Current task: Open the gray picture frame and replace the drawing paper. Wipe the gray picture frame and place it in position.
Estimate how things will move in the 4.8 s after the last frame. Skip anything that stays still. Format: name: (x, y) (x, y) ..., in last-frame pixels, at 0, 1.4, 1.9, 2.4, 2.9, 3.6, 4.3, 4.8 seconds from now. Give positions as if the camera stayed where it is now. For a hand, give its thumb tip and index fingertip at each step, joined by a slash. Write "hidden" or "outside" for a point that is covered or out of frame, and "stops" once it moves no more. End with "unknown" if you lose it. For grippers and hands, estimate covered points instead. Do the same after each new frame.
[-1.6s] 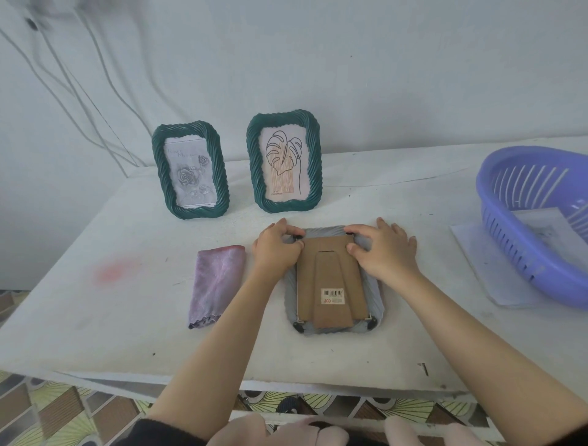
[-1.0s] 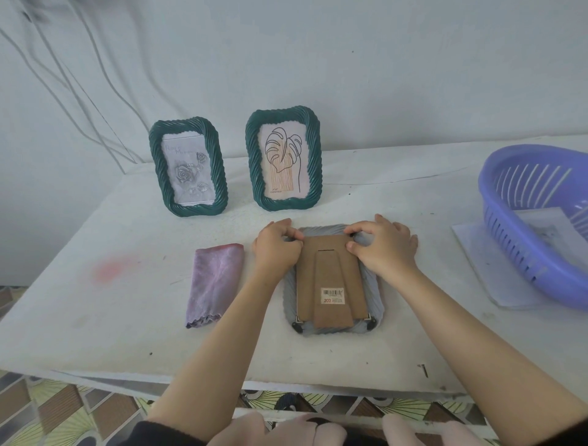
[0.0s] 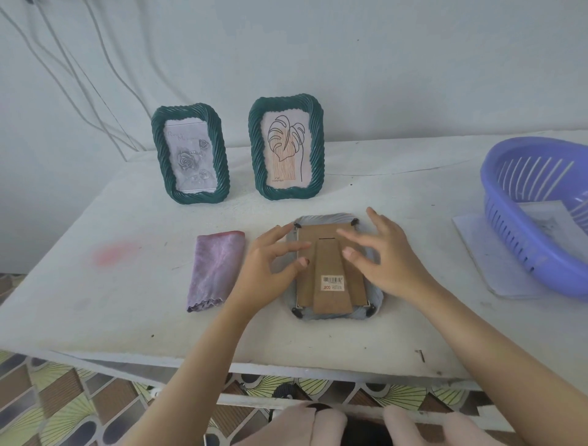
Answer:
gray picture frame: (333, 267) (333, 267) (331, 268) (322, 248) (320, 256) (323, 270) stops
folded purple cloth: (216, 269) (216, 269) (216, 269) (216, 269) (216, 269) (217, 263) (270, 259) (337, 265)
left hand: (306, 260)/(312, 242) (302, 294)/(312, 281) (324, 299)/(311, 267) (355, 234)/(314, 225) (287, 239)/(293, 222) (222, 250)/(226, 230) (259, 241)/(262, 222) (311, 294)/(292, 240)
right hand: (342, 248)/(335, 225) (358, 297)/(355, 289) (355, 278)/(351, 249) (393, 217)/(367, 205) (360, 251)/(361, 222) (360, 271)/(357, 248) (330, 258)/(328, 228) (359, 257)/(343, 215)

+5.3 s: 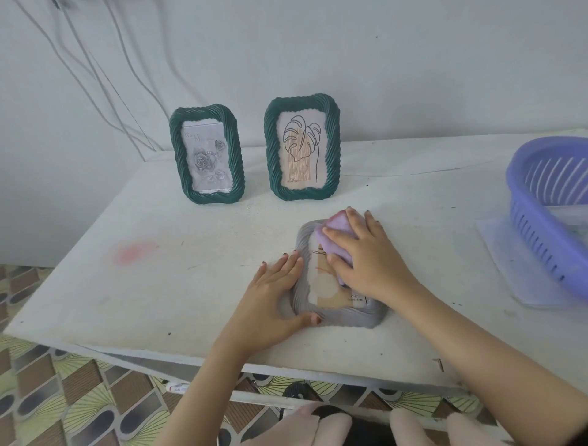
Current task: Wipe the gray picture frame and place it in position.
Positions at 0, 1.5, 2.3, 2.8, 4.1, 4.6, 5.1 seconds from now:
gray picture frame: (338, 272) (335, 271) (337, 273) (337, 272) (339, 272) (354, 274) (371, 264)
folded purple cloth: (339, 241) (335, 266) (336, 257) (372, 294) (224, 271) stops
left hand: (324, 315)/(302, 251) (322, 315)/(303, 253) (322, 316)/(305, 253) (325, 320)/(303, 252) (324, 286)/(312, 236) (303, 278)/(316, 244) (324, 259)/(333, 227)
right hand: (330, 250)/(323, 223) (329, 282)/(313, 264) (328, 269)/(316, 249) (364, 302)/(348, 277) (369, 271)/(377, 236) (385, 271)/(387, 230) (416, 268)/(418, 222)

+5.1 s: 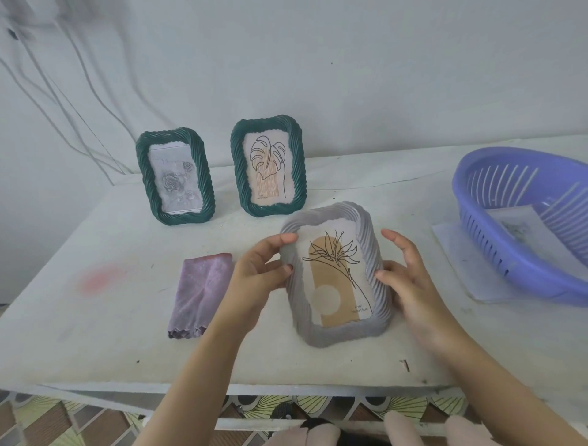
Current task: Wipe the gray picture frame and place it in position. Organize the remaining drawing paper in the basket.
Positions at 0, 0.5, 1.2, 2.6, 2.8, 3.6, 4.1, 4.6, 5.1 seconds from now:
gray picture frame: (336, 273) (346, 251) (366, 203) (365, 157) stops
purple plastic basket: (530, 223) (530, 223) (530, 223) (530, 223) (530, 223) outside outside outside outside
stack of drawing papers with cat sketch: (467, 264) (467, 264) hidden hidden hidden (480, 260) (499, 266) (454, 237) (506, 198)
left hand: (290, 271)/(297, 240) (300, 246)/(306, 201) (323, 196)/(332, 148) (328, 160)/(338, 111) (331, 168)/(334, 117) (447, 235)/(433, 204) (448, 239)/(449, 204) (407, 232)/(428, 219) (418, 193)/(417, 174)
right hand: (376, 273)/(376, 230) (400, 233)/(401, 190) (430, 165)/(414, 141) (405, 121)/(404, 105) (396, 146)/(417, 120) (511, 237)/(521, 185) (541, 217)/(563, 150) (500, 244)/(511, 189) (486, 204)/(459, 201)

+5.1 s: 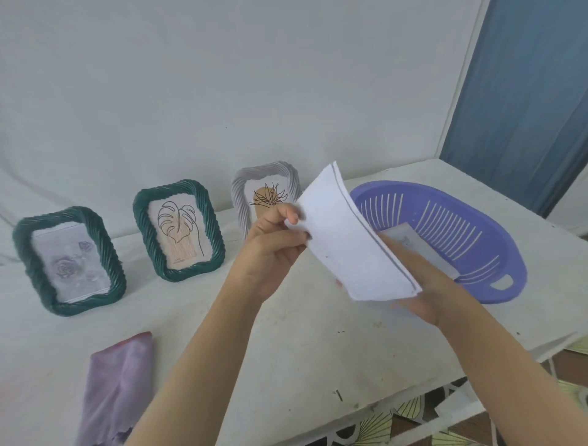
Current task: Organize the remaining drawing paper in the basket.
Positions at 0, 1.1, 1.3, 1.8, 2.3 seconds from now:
stack of drawing papers with cat sketch: (354, 241) (374, 233) (395, 216) (412, 247) (411, 253)
left hand: (305, 240)/(295, 229) (349, 235)/(347, 210) (366, 230)/(361, 205) (373, 258)/(369, 235) (378, 249)/(370, 237)
right hand: (357, 239)/(340, 239) (408, 231)/(397, 217) (429, 209)/(422, 193) (436, 241)/(422, 234) (440, 247)/(428, 246)

